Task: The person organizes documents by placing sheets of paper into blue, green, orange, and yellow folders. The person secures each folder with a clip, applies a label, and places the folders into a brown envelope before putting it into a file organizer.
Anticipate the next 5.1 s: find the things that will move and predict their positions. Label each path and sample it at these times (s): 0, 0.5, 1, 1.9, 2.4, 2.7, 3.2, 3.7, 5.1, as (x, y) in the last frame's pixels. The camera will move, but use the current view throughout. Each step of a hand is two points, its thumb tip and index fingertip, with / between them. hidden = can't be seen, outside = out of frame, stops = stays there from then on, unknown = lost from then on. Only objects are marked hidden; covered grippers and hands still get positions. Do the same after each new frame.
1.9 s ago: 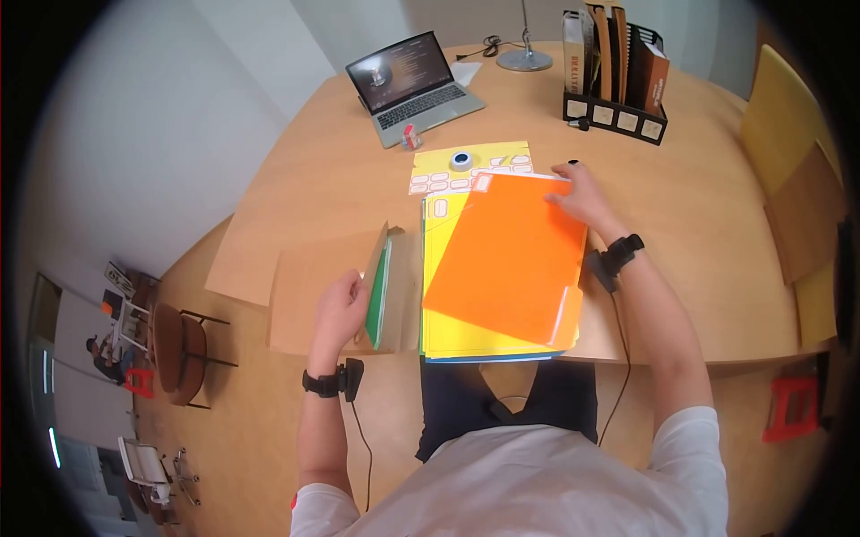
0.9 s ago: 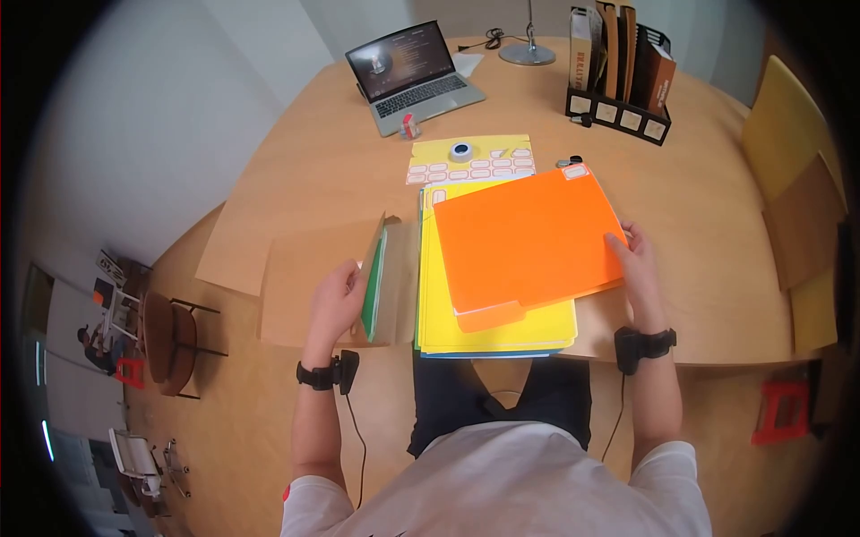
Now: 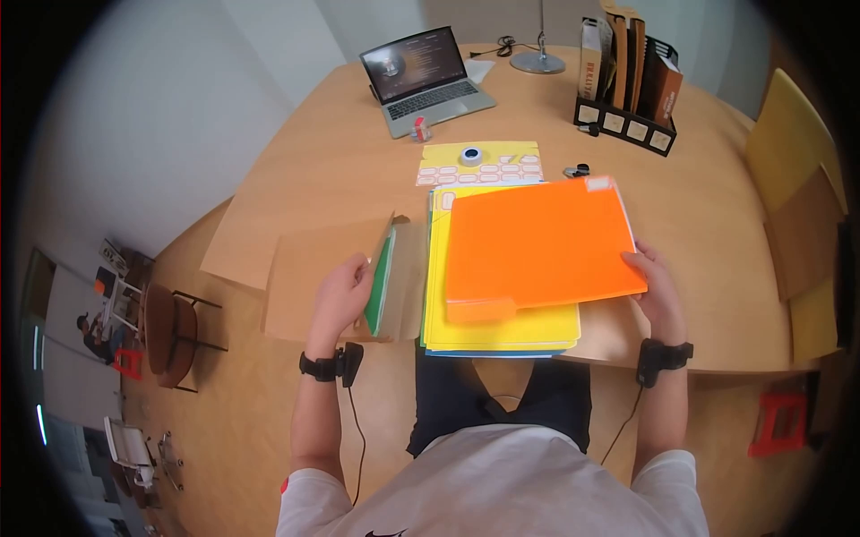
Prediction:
orange folder: (540, 247) (477, 271) (459, 264) (444, 272) (411, 282) (384, 286) (380, 287) (370, 285) (375, 298)
yellow folder: (504, 332) (504, 332) (504, 332) (504, 332) (504, 332) (504, 332) (504, 332) (504, 332) (518, 249)
right hand: (626, 252)/(617, 241) (560, 262)/(550, 243) (534, 269)/(531, 246) (509, 287)/(507, 264) (451, 296)/(445, 281) (393, 298)/(393, 290) (395, 320)/(393, 312) (394, 319)/(382, 296) (586, 184)/(580, 188)

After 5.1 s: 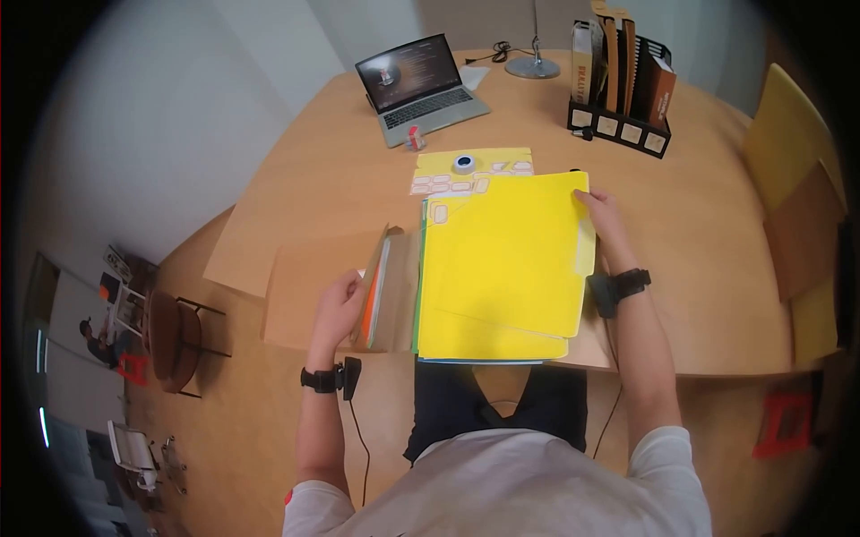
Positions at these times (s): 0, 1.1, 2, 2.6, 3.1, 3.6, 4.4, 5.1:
yellow folder: (512, 255) (472, 268) (457, 263) (431, 266) (408, 276) (398, 274) (368, 290) (370, 300)
yellow folder: (464, 342) (464, 342) (464, 342) (464, 342) (464, 342) (464, 342) (464, 342) (495, 277)
right hand: (577, 190)/(571, 193) (552, 253)/(545, 251) (529, 261)/(522, 254) (483, 281)/(476, 269) (455, 294)/(460, 264) (438, 296)/(440, 267) (370, 324)/(371, 323) (534, 235)/(561, 206)

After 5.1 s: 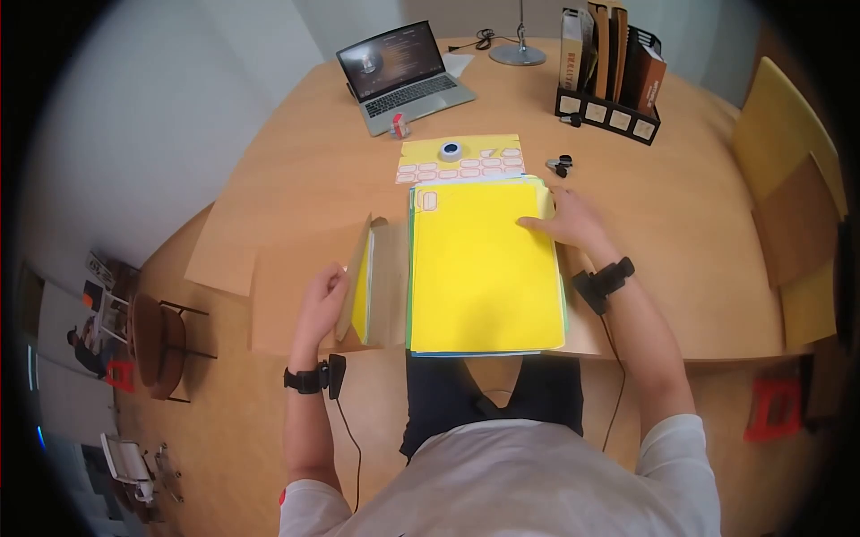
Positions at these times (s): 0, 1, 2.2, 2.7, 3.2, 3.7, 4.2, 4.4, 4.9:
yellow folder: (485, 266) (498, 236) (413, 257) (422, 258) (417, 255) (416, 252) (406, 272) (402, 272) (362, 279)
brown envelope: (306, 271) (297, 277) stops
left hand: (346, 276)/(341, 287) (346, 270)/(344, 280) (353, 273)/(351, 279) stops
right hand: (526, 222)/(553, 192) (592, 211)/(584, 196) (495, 250)/(486, 240) (500, 252)/(494, 241) (496, 262)/(495, 249) (498, 268)/(503, 248) (463, 288)/(461, 271) (479, 275)/(475, 253) (394, 310)/(391, 292)

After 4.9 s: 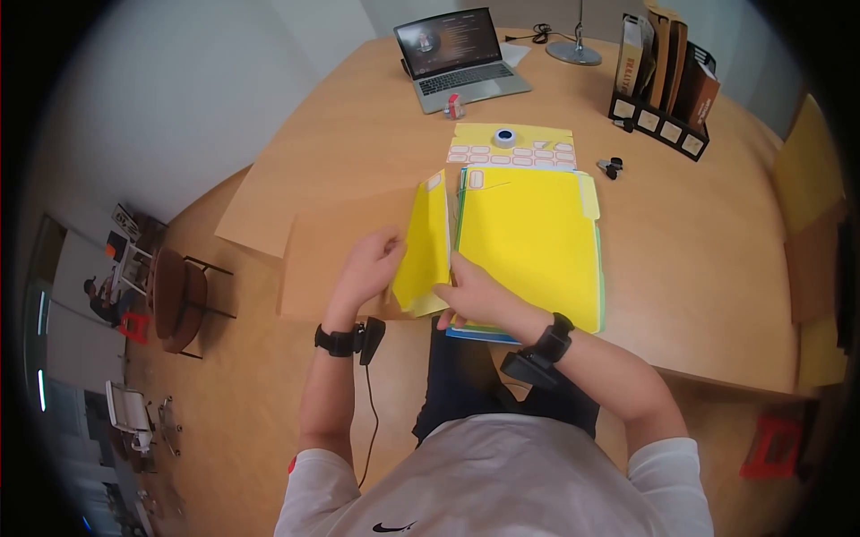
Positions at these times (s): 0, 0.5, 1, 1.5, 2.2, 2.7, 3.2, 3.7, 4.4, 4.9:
yellow folder: (425, 244) (423, 243) (432, 235) (433, 228) (428, 228) (423, 236) (422, 241) (404, 245) stops
left hand: (402, 245)/(396, 248) (397, 243)/(395, 245) (412, 307)/(411, 299) (401, 308)/(415, 295) (401, 306)/(409, 299) (408, 289)/(402, 288) (406, 243)/(398, 245) (388, 236)/(383, 244) (385, 238)/(383, 238) (388, 244)/(388, 237)
right hand: (438, 286)/(435, 267) (434, 275)/(434, 257) (440, 255)/(436, 252) (443, 252)/(438, 238) (438, 247)/(434, 236) (427, 269)/(428, 264) (435, 272)/(431, 248) (423, 276)/(418, 271) (436, 257)/(428, 252) (578, 211)/(605, 197)

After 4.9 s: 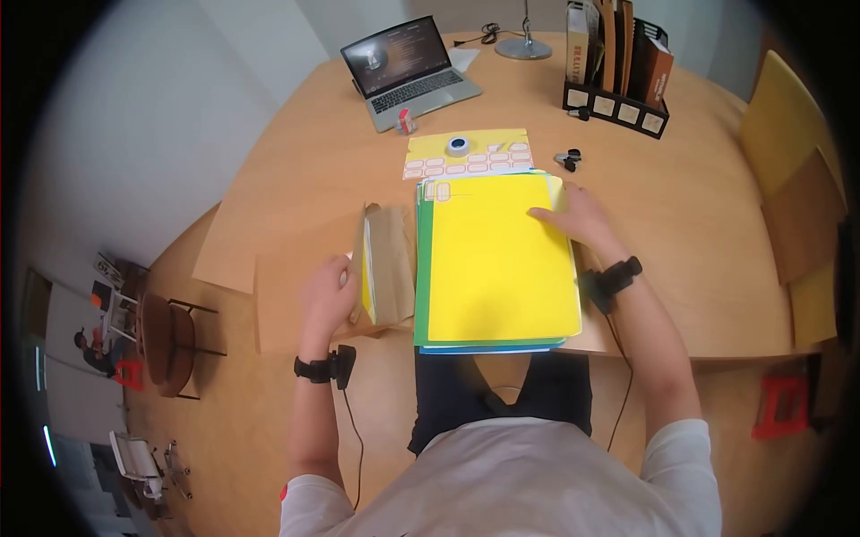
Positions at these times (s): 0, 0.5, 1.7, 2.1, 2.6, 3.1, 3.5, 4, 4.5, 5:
yellow folder: (501, 258) (511, 252) (443, 243) (426, 251) (392, 276) (374, 277) (363, 280) (349, 284) (349, 293) (349, 293)
green folder: (423, 275) (423, 275) (423, 275) (423, 275) (423, 275) (423, 275) (423, 275) (423, 275) (423, 275) (487, 258)
brown envelope: (312, 266) (306, 271) (302, 272) (301, 275) (301, 274) (299, 278) (300, 277) (302, 275) (305, 269) (307, 268)
left hand: (352, 270)/(351, 263) (347, 274)/(351, 257) (354, 274)/(356, 273) (357, 273)/(358, 271) (356, 271)/(357, 276) (357, 274)/(358, 277) (358, 272)/(358, 280) (356, 269)/(360, 272) (348, 271)/(353, 270) (340, 269)/(344, 276)
right hand: (538, 210)/(565, 190) (569, 201)/(570, 197) (510, 248)/(508, 232) (483, 277)/(480, 260) (426, 327)/(416, 313) (413, 313)/(407, 301) (388, 320)/(390, 315) (368, 328)/(366, 323) (380, 321)/(376, 306) (533, 246)/(564, 214)

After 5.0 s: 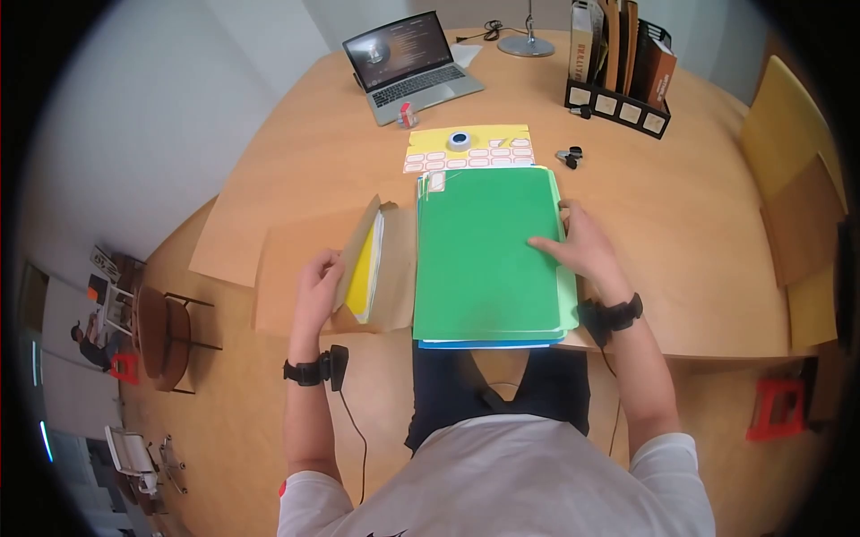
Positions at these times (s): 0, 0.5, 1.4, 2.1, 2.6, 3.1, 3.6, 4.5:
green folder: (489, 252) (502, 246) (516, 237) (431, 231) (427, 231) (426, 214) (443, 206) (440, 211)
left hand: (340, 261)/(344, 269) (343, 264)/(346, 272) (346, 262)/(350, 268) (351, 261)/(352, 268) (360, 267)/(358, 270) (371, 275)/(370, 267) (384, 331)/(393, 322) (381, 329)/(382, 325)
right hand: (534, 241)/(565, 210) (568, 223)/(565, 219) (588, 224)/(576, 227) (460, 251)/(446, 256) (464, 252)/(446, 258) (456, 241)/(442, 244) (456, 228)/(440, 231) (452, 237)/(437, 244)

